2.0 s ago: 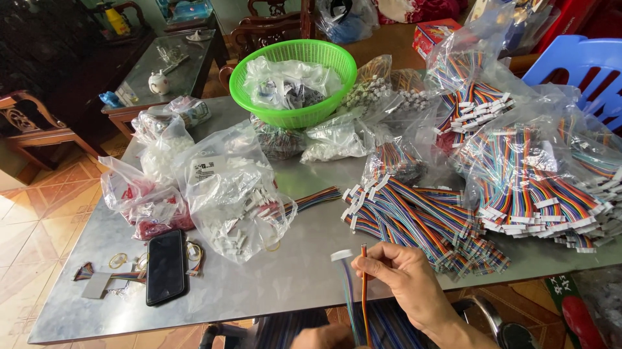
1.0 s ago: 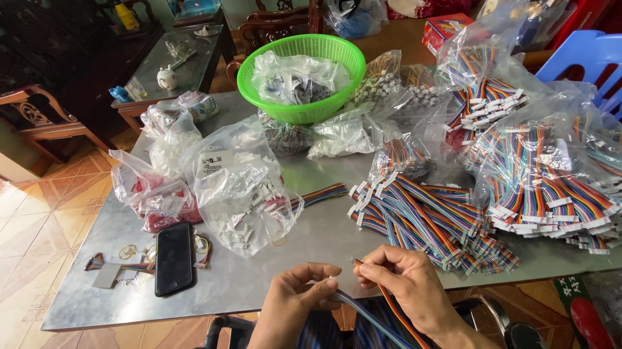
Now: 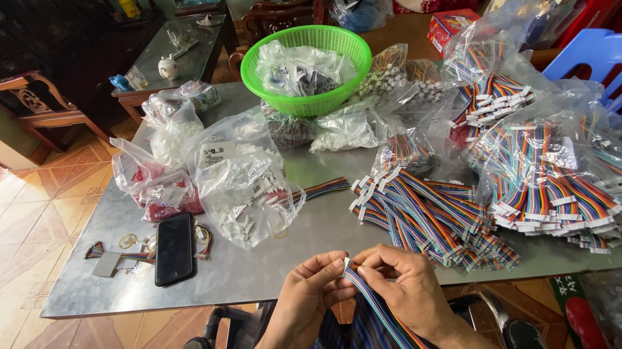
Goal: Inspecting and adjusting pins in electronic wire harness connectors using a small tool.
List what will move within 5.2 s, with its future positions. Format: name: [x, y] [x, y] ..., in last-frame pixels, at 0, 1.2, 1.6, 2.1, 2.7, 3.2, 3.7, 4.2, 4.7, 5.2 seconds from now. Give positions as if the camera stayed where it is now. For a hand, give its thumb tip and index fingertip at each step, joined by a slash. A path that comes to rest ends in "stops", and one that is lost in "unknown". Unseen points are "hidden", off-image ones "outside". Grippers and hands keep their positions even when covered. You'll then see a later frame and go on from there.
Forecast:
rainbow ribbon cable with white connector: [385, 315] [386, 309] [384, 311] [382, 311] [381, 305] [400, 276] [411, 266] [417, 246] hidden hidden
rainbow ribbon cable: [321, 189] [321, 189] [321, 189] [321, 189] [321, 189] [321, 189] [330, 194] [325, 212] [332, 204] [346, 235]
rainbow ribbon cable: [324, 186] [324, 186] [324, 186] [324, 186] [324, 186] [324, 186] [334, 193] [327, 210] [324, 215] [324, 215]
left hand: [342, 263]/[346, 258] [346, 267]/[348, 260] [344, 266]/[346, 261] [340, 265]/[341, 262] [326, 247]/[329, 272] [332, 246]/[329, 248] [329, 226]/[325, 216] [305, 230]/[315, 220] [337, 246]/[326, 222] [351, 273]/[349, 277]
right hand: [361, 267]/[361, 279] [356, 268]/[359, 279] [354, 269]/[361, 281] [347, 277]/[352, 282] [352, 283]/[364, 298] [371, 251]/[380, 264] [388, 239]/[398, 254] [397, 226]/[398, 233] [358, 236]/[355, 232] [369, 234]/[360, 256]

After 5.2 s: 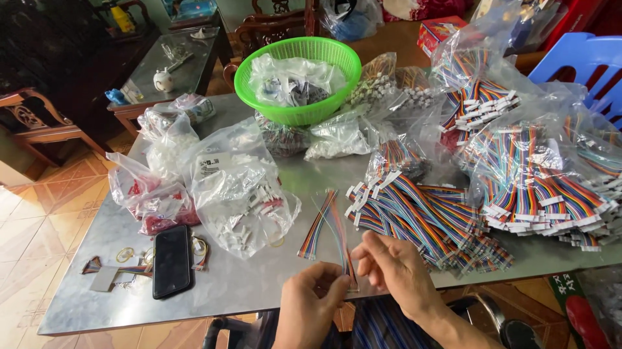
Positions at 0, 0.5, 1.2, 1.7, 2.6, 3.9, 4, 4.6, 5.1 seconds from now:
rainbow ribbon cable: [340, 242] [342, 237] [368, 248] [368, 285] [365, 317] [373, 272] [372, 273] [370, 272] [366, 269]
small white plastic connector: hidden hidden hidden hidden hidden [325, 251] [330, 259] [335, 264] [341, 268]
left hand: [346, 280]/[345, 284] [341, 274]/[339, 286] [347, 291]/[346, 296] [348, 323]/[337, 329] [351, 277]/[345, 283] [323, 254]/[328, 251] [327, 256]/[331, 253] [331, 259]/[338, 257] [336, 271]/[341, 260]
right hand: [363, 240]/[355, 263] [346, 270]/[351, 282] [345, 276]/[344, 282] [364, 252]/[370, 254] [345, 287]/[366, 298] [349, 266]/[353, 278] [349, 268]/[350, 277] [349, 270]/[348, 279] [353, 273]/[364, 288]

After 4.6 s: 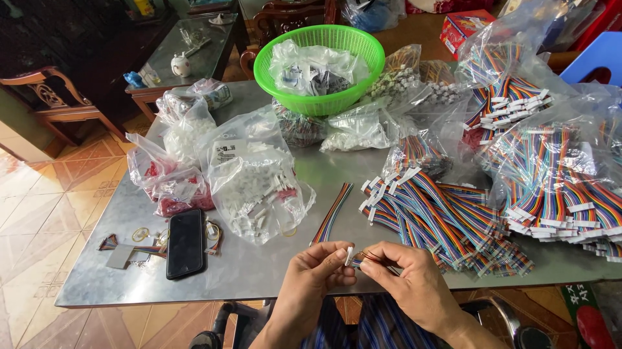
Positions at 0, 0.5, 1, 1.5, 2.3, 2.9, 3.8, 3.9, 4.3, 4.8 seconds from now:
rainbow ribbon cable: [387, 267] [382, 263] [383, 265] [381, 267] [378, 262] [376, 261] [377, 264] [375, 263] [371, 263] [370, 261]
left hand: [345, 251]/[352, 249] [350, 263]/[355, 253] [351, 269]/[354, 258] [349, 268]/[354, 257] [352, 265]/[354, 256] [351, 263]/[355, 255] [347, 260]/[353, 253] [347, 258]/[352, 264] [351, 259]/[354, 271] [351, 258]/[348, 273]
right hand: [363, 263]/[361, 272] [366, 266]/[377, 282] [368, 268]/[376, 284] [364, 269]/[366, 282] [363, 265]/[378, 280] [362, 265]/[368, 280] [359, 266]/[366, 282] [358, 267]/[363, 281] [357, 266]/[365, 281] [357, 266]/[356, 275]

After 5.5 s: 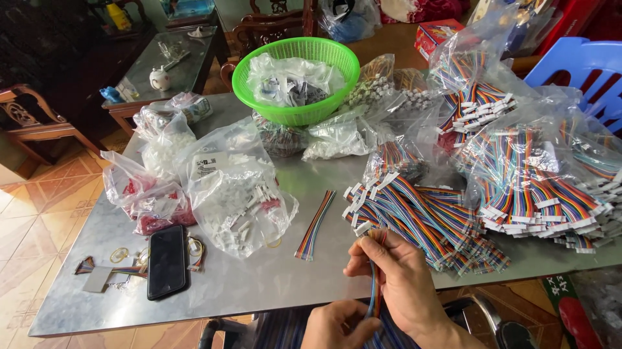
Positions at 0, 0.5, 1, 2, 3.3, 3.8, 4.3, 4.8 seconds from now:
rainbow ribbon cable: [374, 281] [347, 253] [361, 292] [367, 321] [378, 317] stops
small white plastic connector: [363, 230] [332, 202] [348, 242] [342, 283] [333, 270] [340, 274] stops
left hand: [377, 318]/[371, 316] [356, 297]/[347, 308] [371, 339]/[347, 347] [346, 277]/[345, 279] [330, 271]/[334, 267] [335, 272]/[340, 267] [343, 280]/[342, 273] [338, 276]/[338, 267]
right hand: [363, 241]/[358, 251] [346, 283]/[349, 286] [359, 259]/[360, 262] [345, 286]/[355, 295] [353, 276]/[355, 284] [351, 279]/[357, 290] [355, 280]/[364, 293] [350, 276]/[357, 290]

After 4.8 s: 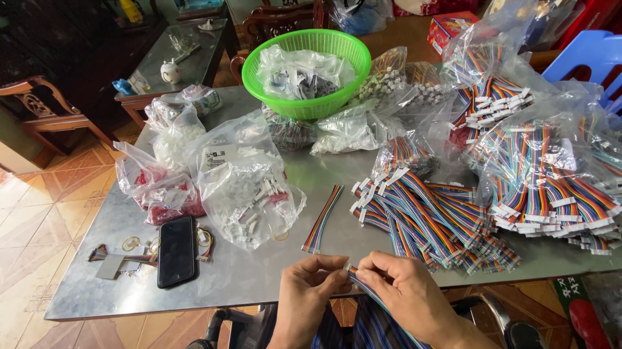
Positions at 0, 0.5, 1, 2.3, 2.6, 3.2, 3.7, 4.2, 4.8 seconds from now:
rainbow ribbon cable: [385, 310] [384, 312] [401, 210] hidden hidden hidden hidden hidden hidden
rainbow ribbon cable: [322, 219] [322, 219] [324, 217] [358, 232] [369, 236] [378, 265] [379, 295] [379, 302] [380, 293]
left hand: [346, 271]/[347, 263] [350, 274]/[351, 267] [316, 258]/[318, 252] [352, 271]/[332, 241] [355, 280]/[337, 245] [363, 305]/[346, 264] [353, 296]/[344, 271] [359, 281]/[351, 289] [270, 222]/[261, 215]
right hand: [358, 271]/[365, 286] [357, 274]/[368, 286] [381, 217]/[386, 194] [354, 264]/[345, 262] [348, 271]/[345, 274] [365, 247]/[373, 256] [358, 262]/[373, 273] [348, 289]/[372, 298] [351, 270]/[355, 279]

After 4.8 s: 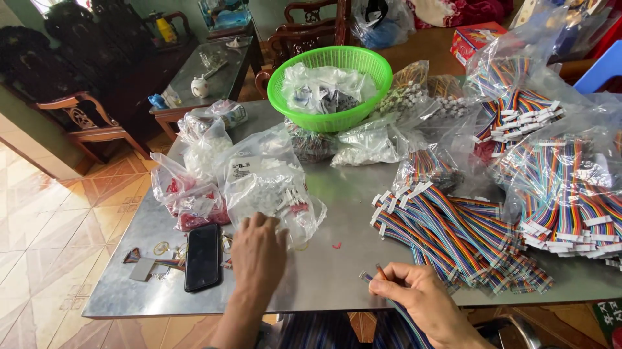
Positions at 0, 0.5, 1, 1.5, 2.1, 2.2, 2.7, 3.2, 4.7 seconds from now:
rainbow ribbon cable: [400, 308] [404, 309] [411, 305] [393, 281] [393, 283] [392, 280] [387, 284] [386, 280] [385, 278]
small white plastic connector: hidden hidden [343, 265] [360, 269] [365, 275] [365, 276] [363, 281] [364, 278] [370, 269]
left hand: [291, 231]/[282, 224] [285, 214]/[283, 217] [349, 267]/[348, 269] [355, 265]/[366, 259] [360, 272]/[371, 266] [361, 274]/[371, 267] [356, 287]/[367, 272] [357, 284]/[368, 271] [368, 271]/[369, 284]
right hand: [371, 283]/[374, 293] [371, 282]/[381, 296] [376, 276]/[387, 291] [373, 280]/[376, 293] [373, 283]/[382, 299] [373, 284]/[383, 300] [371, 288]/[380, 299] [370, 284]/[373, 295] [371, 280]/[375, 293]

